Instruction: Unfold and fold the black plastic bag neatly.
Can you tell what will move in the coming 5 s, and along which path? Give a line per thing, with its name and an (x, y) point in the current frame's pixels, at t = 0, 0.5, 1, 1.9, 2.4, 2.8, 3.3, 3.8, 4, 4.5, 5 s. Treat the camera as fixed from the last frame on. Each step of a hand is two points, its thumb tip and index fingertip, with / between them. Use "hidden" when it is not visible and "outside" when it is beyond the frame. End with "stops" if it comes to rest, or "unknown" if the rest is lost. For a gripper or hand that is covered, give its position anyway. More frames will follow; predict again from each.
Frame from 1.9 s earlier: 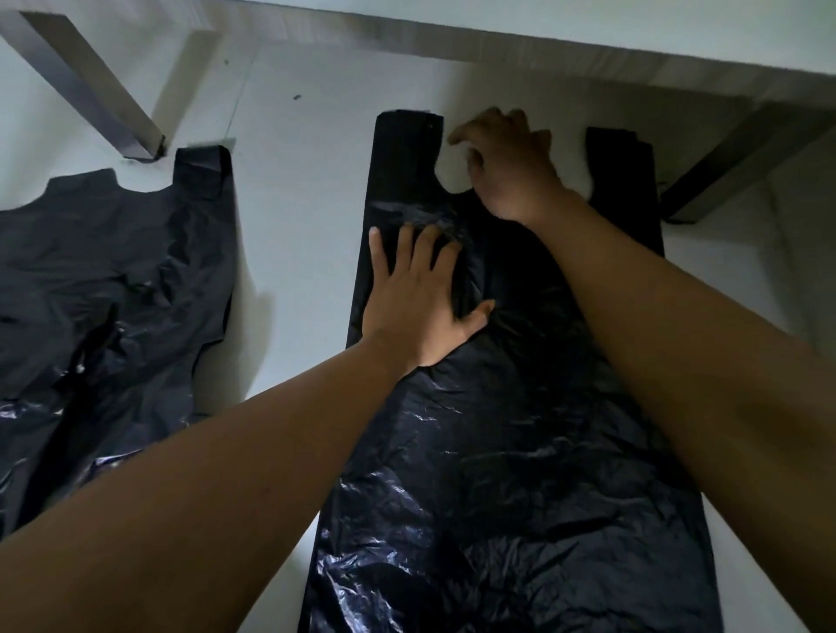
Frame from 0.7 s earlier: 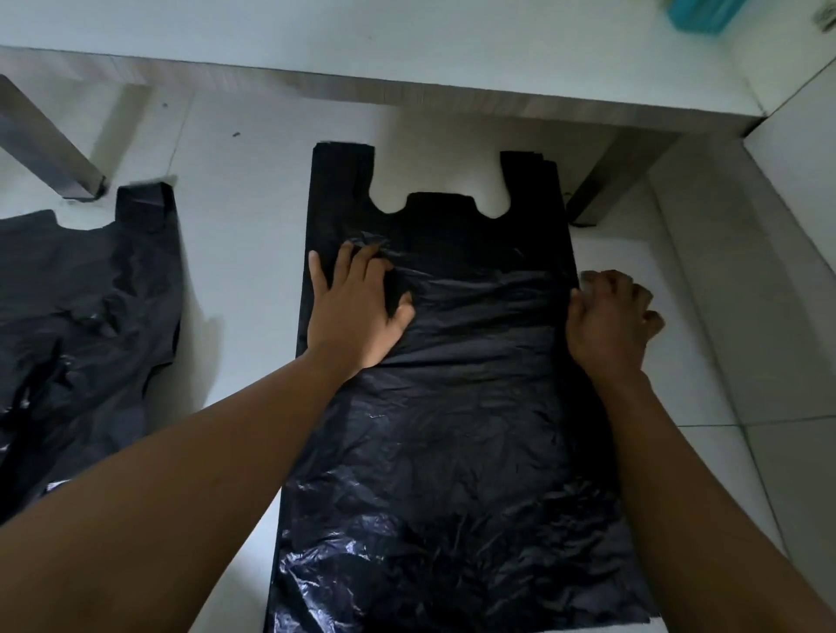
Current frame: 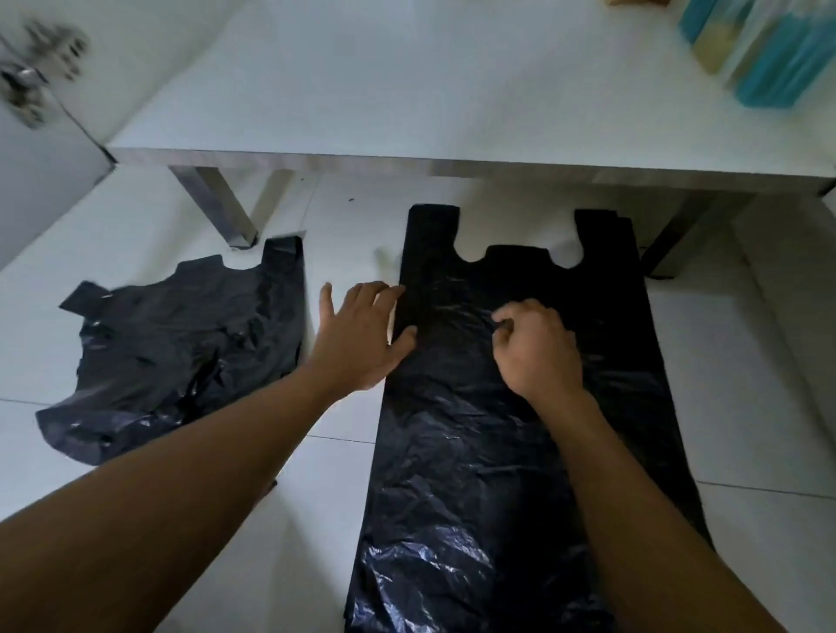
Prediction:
single black plastic bag: (183, 350) (178, 394) (197, 352) (513, 393) (519, 420) (535, 448) (526, 437) (524, 435) (517, 434) stops
left hand: (413, 324)/(400, 285) (107, 372)/(61, 379) (93, 316)/(89, 346) (401, 341)/(406, 312) (403, 364)/(362, 326) (435, 450)/(394, 388) (458, 521)/(407, 432) (501, 562)/(472, 492) (495, 570)/(461, 501) (504, 581)/(468, 486) (527, 577)/(467, 478)
right hand: (505, 323)/(494, 313) (250, 361)/(297, 387) (328, 269)/(319, 268) (668, 377)/(635, 362) (637, 433)/(662, 375) (670, 496)/(721, 429) (647, 530)/(706, 491) (603, 508)/(624, 489) (530, 541)/(551, 510) (683, 543)/(700, 509) (682, 543)/(689, 526)

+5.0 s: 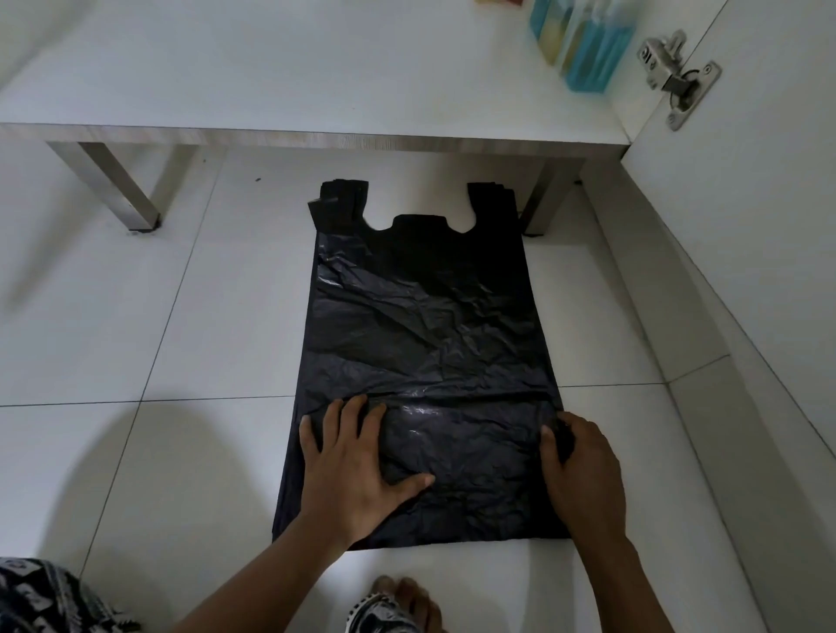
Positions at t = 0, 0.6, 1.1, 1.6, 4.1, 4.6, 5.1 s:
left hand: (431, 472)/(383, 411) (400, 365)/(382, 334) (406, 348)/(385, 320) (392, 300)/(370, 280) unknown
right hand: (545, 427)/(552, 417) (445, 357)/(454, 338) (500, 287)/(506, 278) (459, 257)/(473, 258) (481, 210)/(472, 188) (493, 204)/(490, 189) (488, 273)/(495, 255)

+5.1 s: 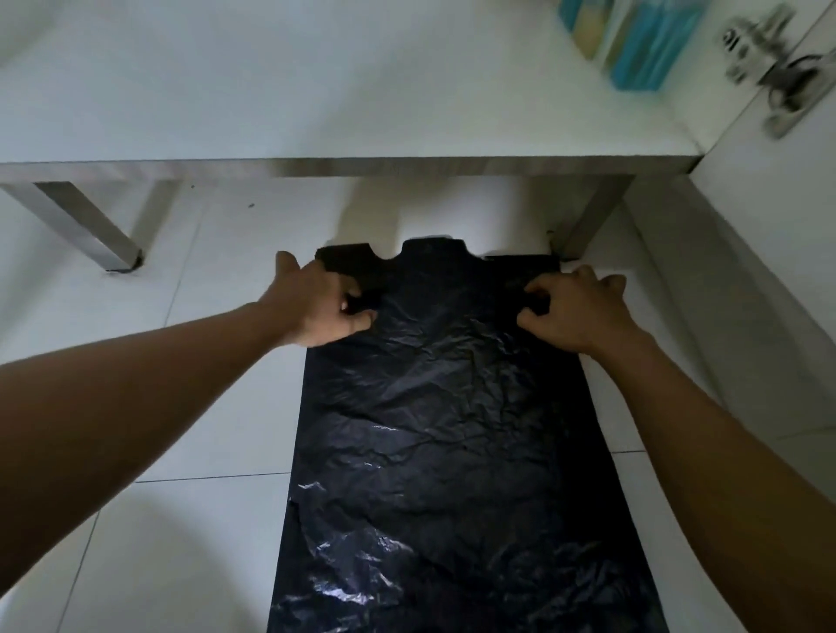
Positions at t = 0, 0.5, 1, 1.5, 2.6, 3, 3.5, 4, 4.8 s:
stack of black plastic bags: (451, 450) (451, 432) (445, 427) (433, 422) (432, 463) (433, 459) (434, 457) (434, 460) (446, 458)
left hand: (376, 309)/(362, 301) (340, 245)/(338, 222) (316, 249)/(320, 254) (296, 267)/(303, 257) (407, 375)/(399, 317) (408, 376)/(399, 321) (408, 375)/(400, 322) (408, 376)/(399, 320) (380, 322)/(377, 289)
right hand: (519, 313)/(526, 288) (523, 258)/(506, 240) (515, 254)/(515, 250) (543, 266)/(539, 266) (407, 356)/(410, 315) (412, 351)/(413, 313) (409, 352)/(423, 308) (446, 341)/(461, 300) (539, 318)/(525, 305)

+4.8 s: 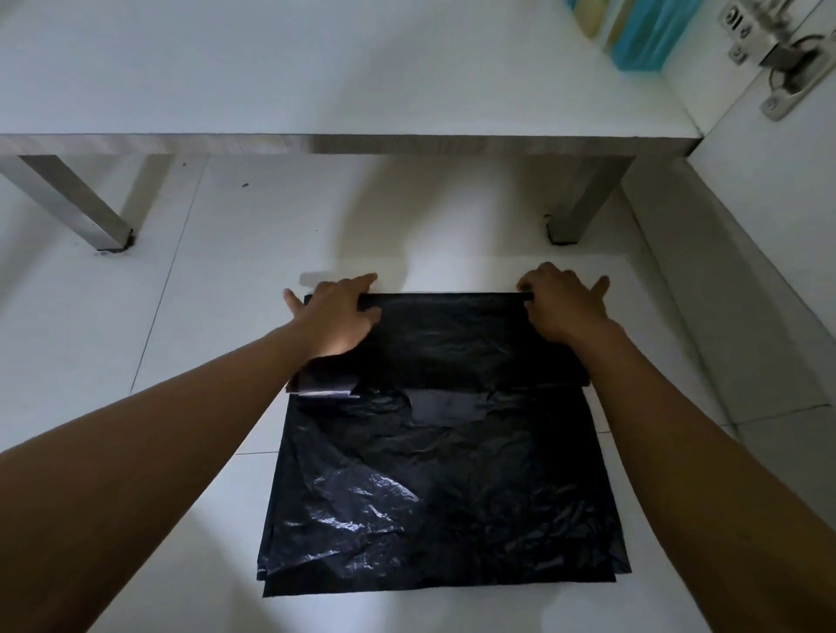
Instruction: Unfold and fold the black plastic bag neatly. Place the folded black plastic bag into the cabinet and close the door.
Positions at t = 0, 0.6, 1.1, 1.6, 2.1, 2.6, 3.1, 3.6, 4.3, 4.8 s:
stack of black plastic bags: (441, 437) (419, 339) (414, 364) (398, 376) (391, 371) (395, 362) (389, 367) (404, 373) (313, 354) outside
left hand: (377, 304)/(374, 271) (327, 229)/(335, 219) (309, 362)/(316, 352) (346, 380)/(324, 370) (370, 362)/(351, 311) (373, 353)/(352, 303) (306, 323)/(261, 285) (300, 346)/(285, 335) (200, 354)/(197, 331) outside
right hand: (535, 301)/(521, 288) (537, 229)/(527, 225) (536, 370)/(529, 364) (479, 387)/(486, 392) (397, 369)/(417, 318) (396, 363)/(415, 316) (480, 311)/(494, 297) (513, 349)/(520, 353) (438, 312)/(459, 262) outside

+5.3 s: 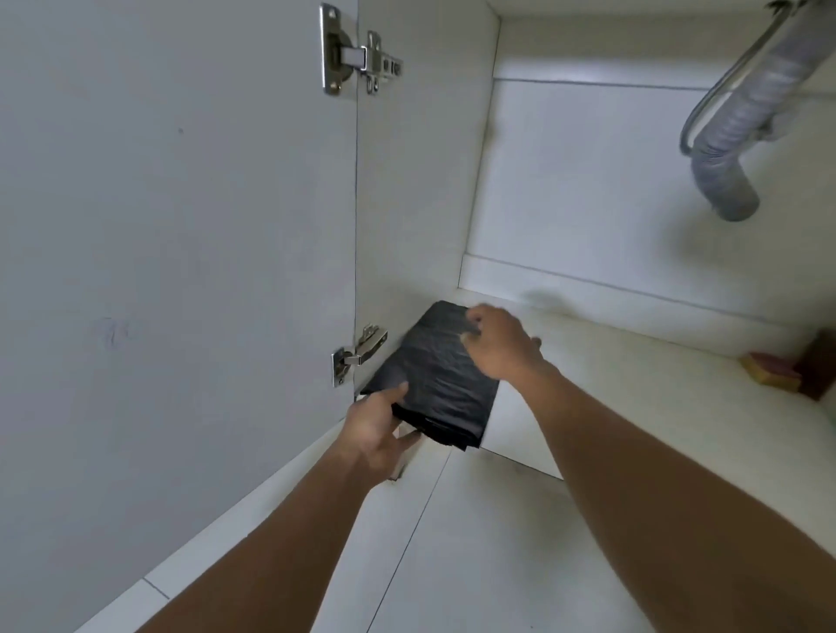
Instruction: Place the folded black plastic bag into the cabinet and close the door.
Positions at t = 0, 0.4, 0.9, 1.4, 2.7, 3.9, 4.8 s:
light wood cabinet door: (163, 287) (163, 287) (163, 287) (150, 258) hidden hidden hidden
left hand: (410, 389)/(414, 392) (412, 416)/(406, 393) (398, 247)/(380, 217) unknown
right hand: (467, 332)/(466, 314) (465, 418)/(461, 415) (484, 284)/(478, 251) outside outside unknown

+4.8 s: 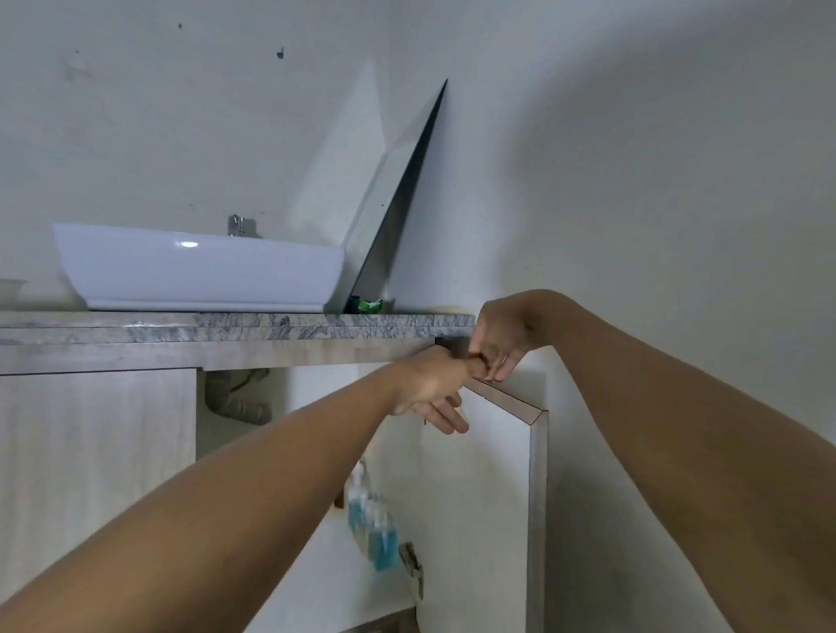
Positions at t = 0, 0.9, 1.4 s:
light wood cabinet door: (481, 509) (328, 478) (328, 466)
left hand: (488, 374)/(468, 383) (225, 412)/(210, 369) (215, 420)/(206, 377)
right hand: (493, 359)/(477, 369) (243, 441)/(266, 370) (210, 463)/(245, 382)

